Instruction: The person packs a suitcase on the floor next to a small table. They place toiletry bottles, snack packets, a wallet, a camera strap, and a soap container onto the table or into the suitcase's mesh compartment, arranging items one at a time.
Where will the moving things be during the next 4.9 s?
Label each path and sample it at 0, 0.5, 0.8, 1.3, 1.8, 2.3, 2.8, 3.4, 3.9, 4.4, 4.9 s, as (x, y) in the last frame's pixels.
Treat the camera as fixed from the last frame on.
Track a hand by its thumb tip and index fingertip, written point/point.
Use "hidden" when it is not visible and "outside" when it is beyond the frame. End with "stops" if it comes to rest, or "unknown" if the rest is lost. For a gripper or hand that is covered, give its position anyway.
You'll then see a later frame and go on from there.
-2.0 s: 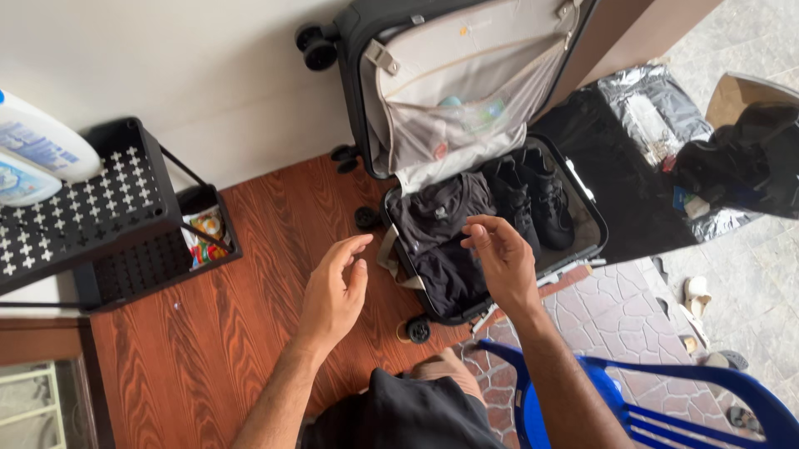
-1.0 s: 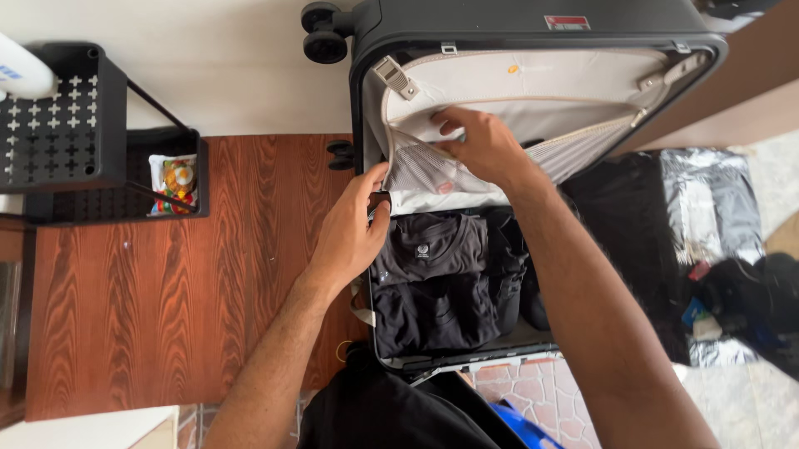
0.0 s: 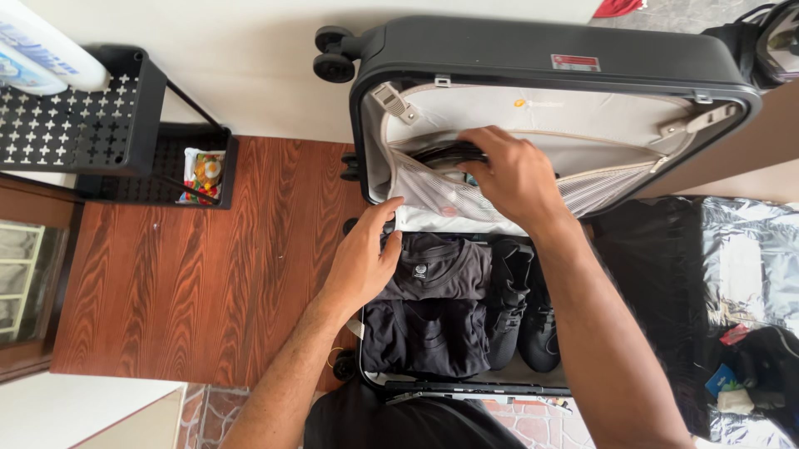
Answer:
worn dark leather wallet: (449, 153) (447, 235) (410, 271) (337, 311) (210, 365) (192, 371) (209, 389) (269, 388) (308, 401) (308, 400) (311, 416)
left hand: (399, 234)/(398, 199) (411, 252)/(409, 209) (377, 279)/(376, 241) (297, 329)/(310, 295) (167, 347)/(193, 329) (158, 395)/(181, 349) (198, 409)/(208, 381) (225, 425)/(236, 343) (291, 448)/(290, 361) (283, 387)/(281, 341) (287, 413)/(309, 367)
right hand: (461, 167)/(462, 138) (463, 248)/(487, 201) (411, 322)/(460, 235) (355, 325)/(368, 289) (222, 384)/(249, 337) (214, 371)/(231, 354) (192, 409)/(203, 375) (291, 353)/(293, 339) (329, 358)/(319, 354) (323, 408)/(315, 397) (350, 413)/(347, 392)

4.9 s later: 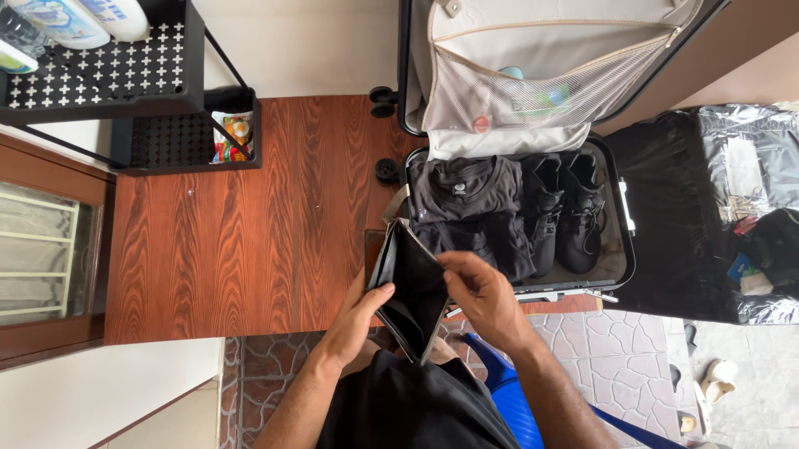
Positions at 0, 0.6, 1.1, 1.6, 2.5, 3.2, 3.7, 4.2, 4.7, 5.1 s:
worn dark leather wallet: (408, 289) (386, 281) (355, 277) (318, 272) (254, 232) (106, 111) (70, 78) (82, 103) (60, 105) (53, 83)
left hand: (389, 284)/(393, 255) (365, 283)/(349, 240) (311, 275)/(344, 269) (274, 257)/(292, 238) (172, 225)/(195, 207) outside outside outside outside outside
right hand: (447, 276)/(438, 262) (394, 297)/(387, 257) (380, 283)/(349, 248) (301, 263)/(299, 248) (248, 203)/(225, 202) (71, 112)/(72, 64) (29, 51)/(38, 14) (38, 79)/(55, 46) (30, 87)/(37, 55) (37, 79)/(30, 50)

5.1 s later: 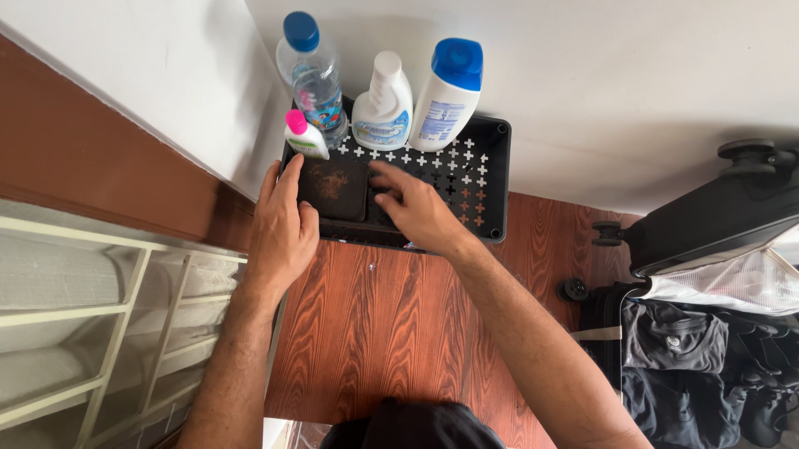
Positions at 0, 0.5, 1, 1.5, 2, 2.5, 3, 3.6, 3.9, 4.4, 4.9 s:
small white bottle with red label: (690, 285) (690, 285) (690, 285) (690, 285) (690, 285) (690, 285) (690, 285) (690, 285) (690, 285) (683, 290) (708, 267)
left hand: (303, 203)/(296, 156) (359, 244)/(346, 241) (442, 319)/(464, 292) (560, 381)/(569, 361) (637, 438)/(641, 418) (659, 420)/(663, 399) (670, 409)/(671, 386) (729, 398)/(728, 372) (742, 396)/(735, 370) (745, 387)/(728, 360) (776, 382)/(768, 356)
right hand: (380, 197)/(374, 162) (463, 231)/(476, 239) (616, 333)/(622, 289) (740, 430)/(764, 394) outside outside outside outside outside outside/(765, 285) outside

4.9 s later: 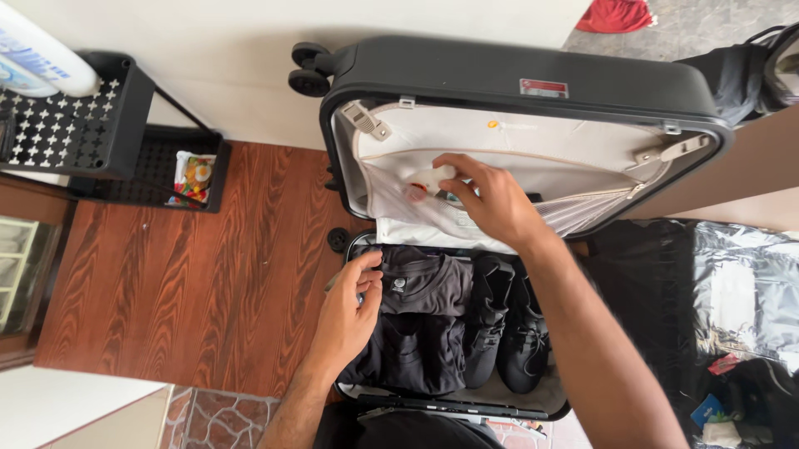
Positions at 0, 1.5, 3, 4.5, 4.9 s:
small white bottle with red label: (427, 182) (250, 319) (165, 305) (39, 74) (35, 80)
left hand: (379, 281)/(377, 255) (160, 386)/(182, 355) (57, 341)/(76, 327) outside outside
right hand: (447, 186)/(441, 165) (178, 371)/(189, 357) (60, 339)/(75, 323) outside outside

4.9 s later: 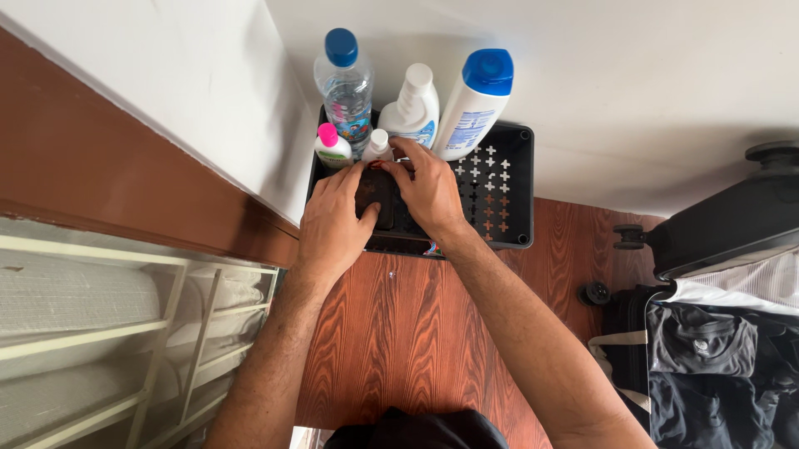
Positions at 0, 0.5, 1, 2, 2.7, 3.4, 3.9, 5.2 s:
green toothpaste tube: (797, 295) (797, 295) (797, 295) (797, 295) (797, 295) (797, 295) (797, 295) outside
left hand: (377, 208)/(358, 162) (368, 215)/(358, 175) (448, 315)/(437, 313) outside (749, 419)/(750, 400) (788, 393)/(775, 366) outside outside
right hand: (386, 164)/(392, 140) (406, 175)/(407, 155) (536, 291)/(540, 278) outside outside outside outside outside

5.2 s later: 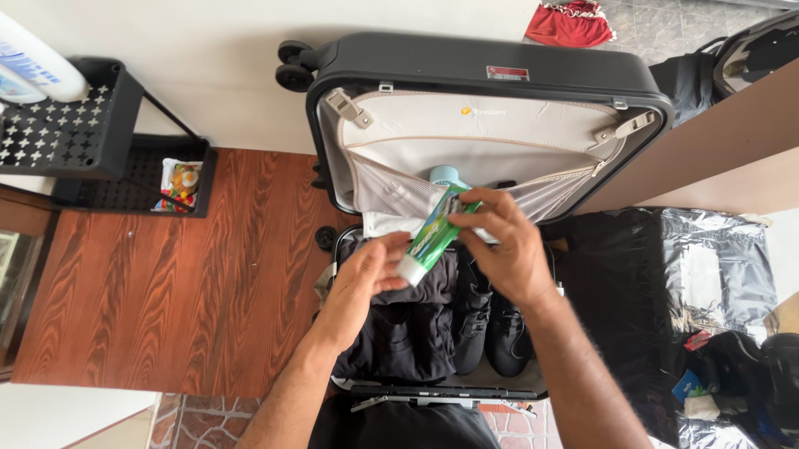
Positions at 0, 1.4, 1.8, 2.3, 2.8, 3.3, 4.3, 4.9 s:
green toothpaste tube: (437, 233) (120, 357) (96, 364) (105, 339) (117, 316) (41, 249) outside (16, 23)
left hand: (379, 248)/(406, 238) (101, 371)/(119, 369) (81, 391)/(106, 374) (86, 364)/(110, 352) (105, 345)/(121, 315) (46, 288)/(64, 275) outside/(15, 52) (18, 92)/(25, 58)
right hand: (458, 234)/(452, 219) (112, 360)/(125, 343) (92, 346)/(110, 344) (105, 345)/(115, 333) (117, 307)/(129, 299) (34, 253)/(60, 220) (8, 45)/(30, 40) (40, 42)/(50, 27)

